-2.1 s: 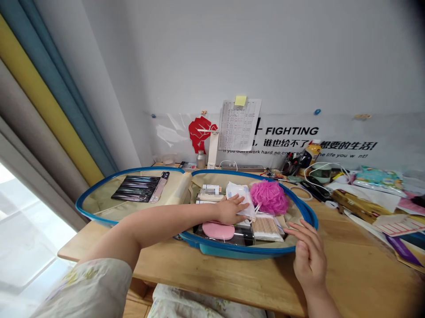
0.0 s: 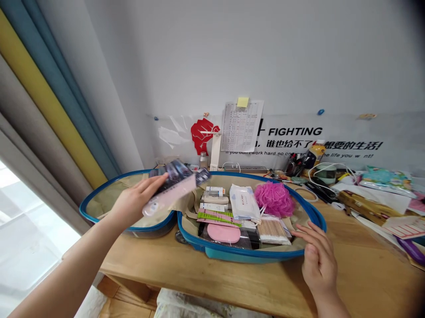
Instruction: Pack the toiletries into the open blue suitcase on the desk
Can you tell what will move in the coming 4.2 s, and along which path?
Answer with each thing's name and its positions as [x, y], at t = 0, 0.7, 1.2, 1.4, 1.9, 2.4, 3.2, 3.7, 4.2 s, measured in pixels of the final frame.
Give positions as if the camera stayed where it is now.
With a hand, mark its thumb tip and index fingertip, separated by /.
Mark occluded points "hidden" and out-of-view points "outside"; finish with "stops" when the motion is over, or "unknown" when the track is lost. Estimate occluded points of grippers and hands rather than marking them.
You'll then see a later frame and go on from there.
multipack of dark toothbrushes: [174, 184] [216, 205] [216, 210] [214, 209] [214, 207] [214, 207] [262, 209] [264, 209] [282, 190]
left hand: [152, 197]/[166, 177] [195, 205]/[215, 206] [207, 211]/[214, 200] [213, 214]/[212, 200] [154, 225]/[161, 212] [153, 233]/[158, 231] [205, 242]/[219, 236] [141, 225]/[146, 209] [143, 224]/[150, 211]
right hand: [308, 245]/[292, 234] [309, 245]/[292, 233] [309, 245]/[292, 233] [309, 245]/[292, 234] [307, 247]/[292, 233] [318, 239]/[303, 229] [283, 214]/[286, 214] [283, 209]/[289, 213] [306, 191]/[311, 199]

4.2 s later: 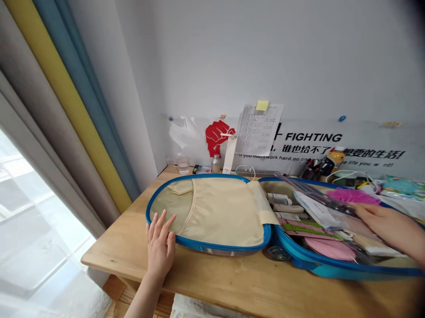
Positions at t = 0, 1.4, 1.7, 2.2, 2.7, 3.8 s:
multipack of dark toothbrushes: [325, 200] [195, 199] [195, 198] [196, 198] [205, 197] [205, 197]
white wipes packet: [317, 211] [317, 211] [317, 211] [317, 211] [317, 211] [316, 196]
right hand: [345, 201]/[346, 208] [203, 191]/[200, 193] [195, 213]/[187, 201] [197, 218]/[187, 206] [224, 191]/[216, 181] [319, 197]/[325, 188]

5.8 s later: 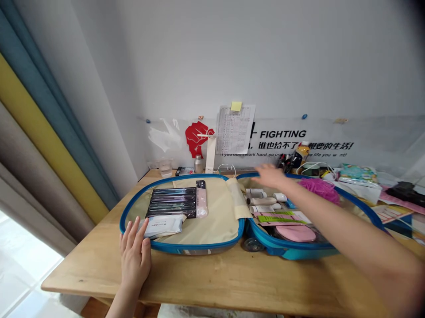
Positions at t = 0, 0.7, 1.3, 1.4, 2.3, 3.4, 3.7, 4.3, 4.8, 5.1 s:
pink bath loofah: [321, 190] [290, 168] [141, 201] [137, 205] [143, 206] stops
slim pink and green packet: [275, 213] [275, 213] [275, 213] [275, 213] [275, 213] [267, 211] [266, 210] [202, 214] [200, 218] [200, 219]
right hand: [248, 180]/[252, 170] [280, 169]/[288, 159] [143, 207]/[144, 188] [139, 211]/[141, 197] [264, 181]/[258, 181] [272, 214]/[269, 213] [271, 212]/[278, 212] [210, 216]/[201, 213] [204, 222]/[197, 218] [209, 219]/[201, 218]

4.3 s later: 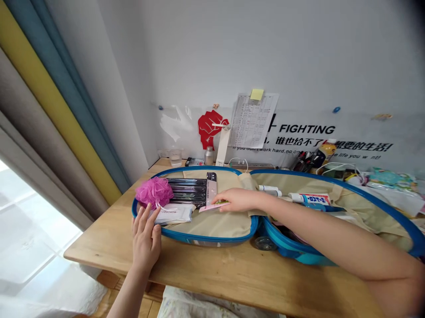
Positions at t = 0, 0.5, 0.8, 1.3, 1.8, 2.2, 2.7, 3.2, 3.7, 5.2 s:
slim pink and green packet: [292, 220] [292, 220] [292, 220] [292, 220] [289, 217] [280, 195] [214, 209] [207, 215] [210, 213] [210, 213]
slim pink and green packet: [300, 225] [300, 225] [300, 225] [300, 225] [300, 225] [300, 225] hidden hidden hidden [263, 192]
right hand: [221, 210]/[212, 206] [214, 215]/[207, 210] [219, 212]/[211, 211] [295, 216]/[286, 214] [295, 218]/[292, 216] [286, 194]/[284, 196] [218, 211]/[214, 207] [212, 216]/[204, 214] [233, 201]/[225, 198] [263, 194]/[256, 190]

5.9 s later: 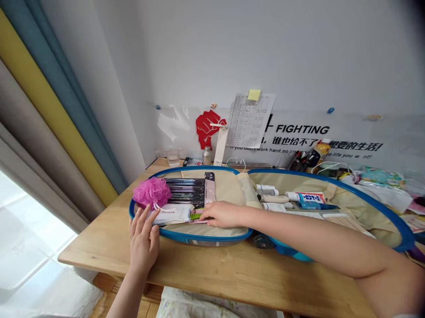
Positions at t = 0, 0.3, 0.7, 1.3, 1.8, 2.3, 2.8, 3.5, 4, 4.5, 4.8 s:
toothpaste tube: [307, 197] [307, 197] [307, 197] [307, 197] [303, 195] [300, 190] [235, 173] [183, 200] [189, 201] stops
right hand: [207, 222]/[198, 222] [207, 221]/[198, 221] [212, 208]/[202, 207] [306, 180]/[294, 180] [288, 196]/[288, 194] [292, 190]/[291, 186] [231, 175]/[226, 169] [173, 205]/[174, 194] [185, 190]/[185, 185] [280, 184]/[289, 188] [294, 199]/[290, 199]

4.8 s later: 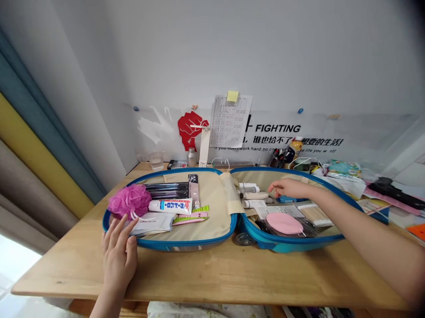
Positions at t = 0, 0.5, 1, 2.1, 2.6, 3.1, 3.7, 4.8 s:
round pink sponge in clear wrapper: [284, 223] [285, 224] [283, 217] [190, 223] [191, 226] [184, 225] [186, 223] [186, 223]
right hand: [272, 194]/[269, 195] [315, 233]/[284, 219] [295, 224]/[281, 218] [193, 233]/[191, 227] [197, 237]/[181, 233] [183, 233]/[171, 237] [236, 173]/[228, 173] [271, 203]/[265, 195]

